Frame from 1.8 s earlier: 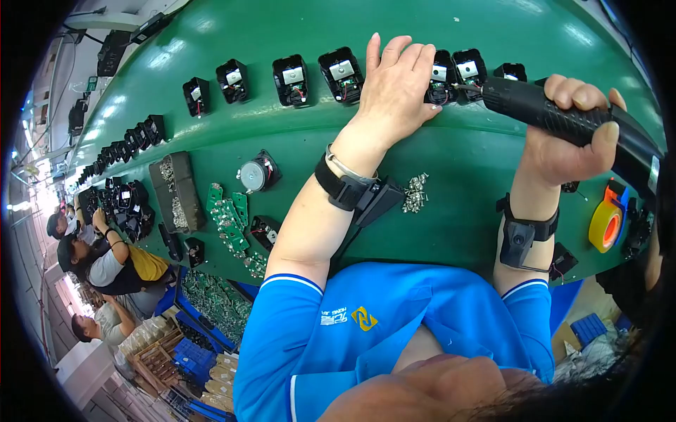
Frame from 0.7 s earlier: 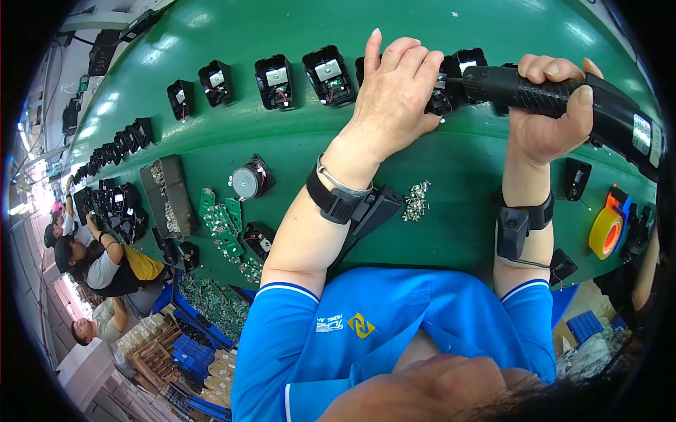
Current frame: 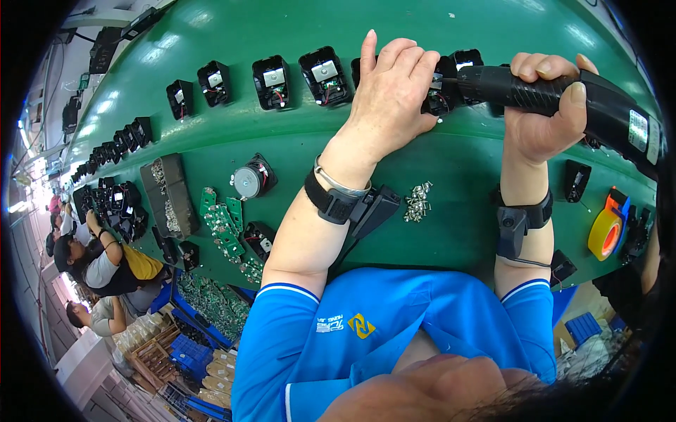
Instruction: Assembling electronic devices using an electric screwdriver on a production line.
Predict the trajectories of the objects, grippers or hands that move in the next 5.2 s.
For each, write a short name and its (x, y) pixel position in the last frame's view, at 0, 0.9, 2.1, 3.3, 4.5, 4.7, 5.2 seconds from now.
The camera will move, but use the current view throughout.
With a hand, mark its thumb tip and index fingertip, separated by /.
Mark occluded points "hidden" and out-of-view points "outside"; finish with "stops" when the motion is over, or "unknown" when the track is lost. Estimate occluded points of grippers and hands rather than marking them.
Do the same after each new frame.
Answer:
black electric screwdriver: (562, 99) (542, 85) (576, 252) (592, 225) (610, 224) (598, 144) (561, 93)
black plastic device housing: (437, 84) (419, 84) (400, 86) stops
black plastic device housing: (468, 62) (468, 62) (468, 62) (468, 62) (468, 62) (424, 68) (432, 81)
left hand: (429, 113)/(439, 60) (415, 104)/(418, 57) (425, 212)/(429, 205) (445, 161)/(451, 155) (453, 113)/(426, 54) (425, 101)/(408, 38) (429, 108)/(432, 51)
right hand: (579, 95)/(579, 54) (493, 85)/(510, 26) (591, 265)/(609, 215) (632, 265)/(649, 208) unknown

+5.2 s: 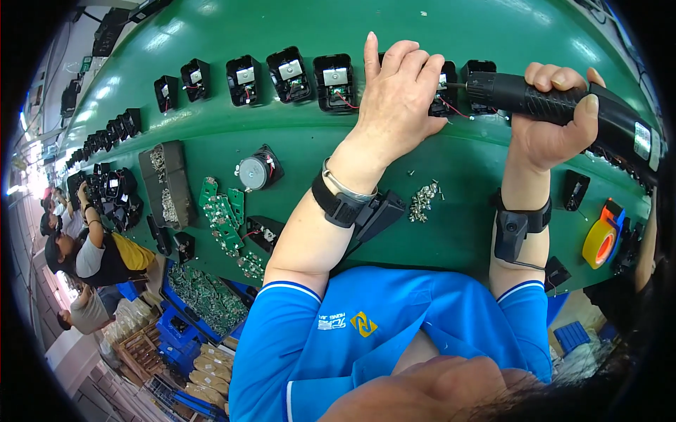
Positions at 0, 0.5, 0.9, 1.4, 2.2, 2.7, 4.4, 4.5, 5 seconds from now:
black electric screwdriver: (565, 109) (555, 102) (549, 99) (557, 115) (585, 271) (578, 284) (617, 194) (606, 167) (580, 111)
black plastic device housing: (443, 89) (438, 89) (434, 89) (427, 88) (395, 164) (358, 173) stops
black plastic device housing: (481, 84) (481, 84) (481, 84) (481, 84) (481, 84) (481, 84) (461, 81) (446, 76) (451, 82)
right hand: (597, 109)/(589, 68) (584, 99)/(577, 60) (569, 99)/(568, 56) (598, 139)/(597, 77) (608, 294)/(623, 255) (601, 301)/(616, 260) unknown

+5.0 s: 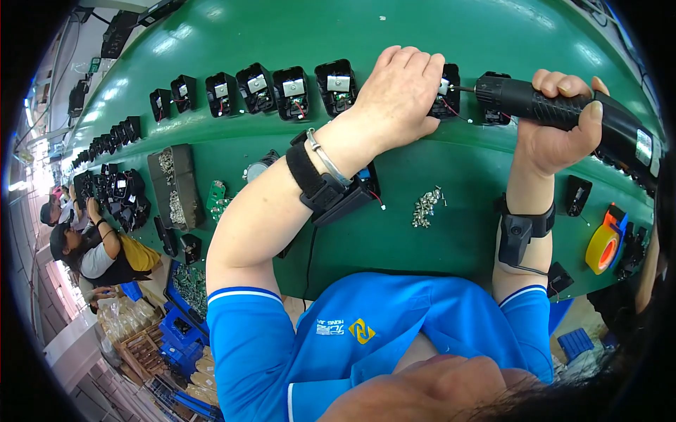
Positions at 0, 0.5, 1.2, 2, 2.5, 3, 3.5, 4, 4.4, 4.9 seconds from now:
black electric screwdriver: (568, 114) (555, 100) (544, 93) (529, 81) (517, 73) (579, 237) (599, 260) (599, 261) (609, 235) (583, 123)
black plastic device housing: (445, 91) (439, 92) (432, 89) (420, 88) (410, 90) (392, 83) stops
black plastic device housing: (495, 99) (495, 99) (495, 99) (495, 99) (495, 99) (495, 99) (495, 99) (495, 99) (495, 99) (458, 90)
left hand: (431, 111)/(442, 60) (426, 109)/(435, 62) (419, 109)/(426, 63) (405, 111)/(417, 59) (400, 112)/(396, 72) (436, 210)/(440, 204) (469, 192)/(475, 184) (477, 190)/(482, 191) (482, 184)/(483, 149) (447, 114)/(458, 57)
right hand: (598, 114)/(592, 77) (581, 95)/(574, 61) (565, 86)/(561, 49) (528, 73)/(529, 34) (481, 66)/(492, 21) (603, 250)/(615, 201) (627, 300)/(642, 251) (627, 303)/(648, 247) (646, 271)/(658, 217) (609, 120)/(604, 85)

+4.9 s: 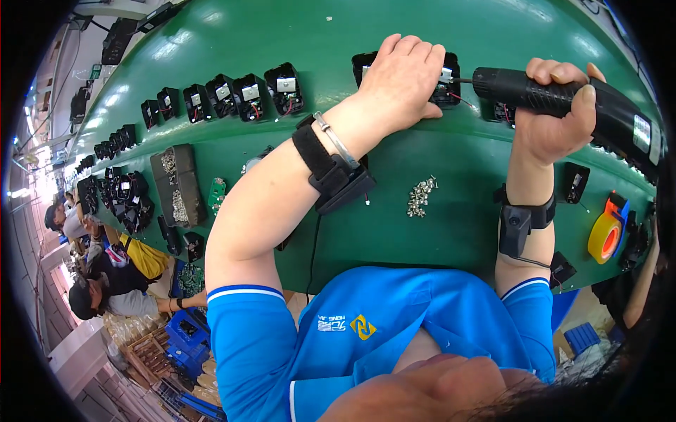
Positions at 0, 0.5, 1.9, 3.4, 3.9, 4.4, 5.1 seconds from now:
black electric screwdriver: (567, 103) (550, 94) (508, 58) (560, 128) (582, 234) (600, 227) (608, 242)
black plastic device housing: (445, 80) (440, 87) (424, 86) (393, 80) (404, 77) stops
left hand: (434, 104)/(441, 48) (429, 106)/(440, 59) (413, 104)/(416, 65) (384, 96)/(396, 47) (433, 189)/(432, 187) (458, 172)/(459, 163) (494, 186)/(500, 187)
right hand: (594, 98)/(588, 63) (570, 83)/(564, 53) (465, 64)/(475, 13) (582, 134)/(588, 81) (596, 241)/(606, 198) (628, 248)/(633, 199) (632, 272)/(646, 217)

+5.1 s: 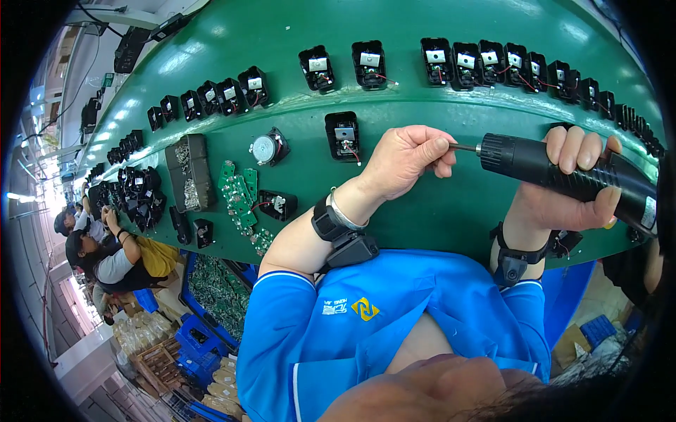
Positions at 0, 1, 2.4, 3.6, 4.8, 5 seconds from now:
black electric screwdriver: (573, 173) (520, 56) (489, 49) (507, 75) (543, 171) (556, 173)
black plastic device housing: (436, 62) (436, 75) (424, 77) (397, 61) (377, 56) (377, 56)
left hand: (441, 142)/(452, 144) (427, 87)/(427, 46) (413, 91)/(416, 51) (395, 77)/(388, 39) (403, 175)/(404, 155) (428, 152)/(425, 143)
right hand: (614, 204)/(615, 136) (545, 45)/(535, 20) (489, 41)/(493, 13) (507, 72)/(516, 28) (553, 173)/(555, 128) (567, 175)/(568, 131)

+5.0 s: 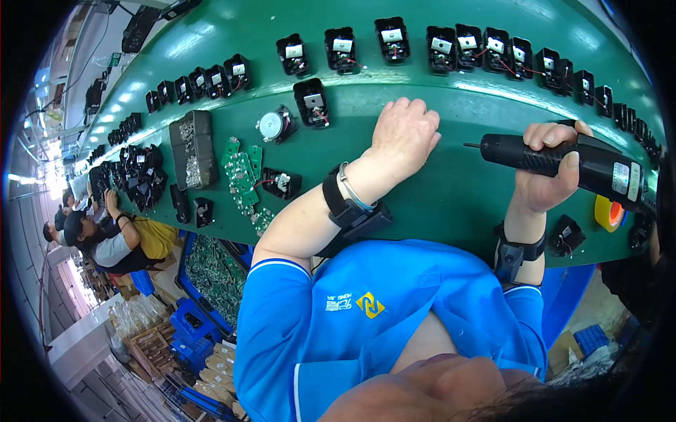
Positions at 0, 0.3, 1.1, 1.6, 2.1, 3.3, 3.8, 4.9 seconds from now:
black electric screwdriver: (565, 160) (576, 147) (575, 128) (548, 59) (511, 41) (471, 26) (465, 17) (563, 116)
black plastic device housing: (441, 50) (441, 50) (441, 50) (439, 50) hidden (413, 51) (408, 52) (408, 48)
left hand: (433, 136)/(431, 127) (447, 127)/(446, 120) (464, 104)/(472, 111) (432, 72)/(433, 27) unknown
right hand: (576, 163)/(577, 119) (598, 153)/(592, 109) (623, 163)/(617, 95) (583, 70)/(571, 32) (533, 35)/(523, 8) (463, 32)/outside (437, 20)/outside (614, 142)/(604, 85)

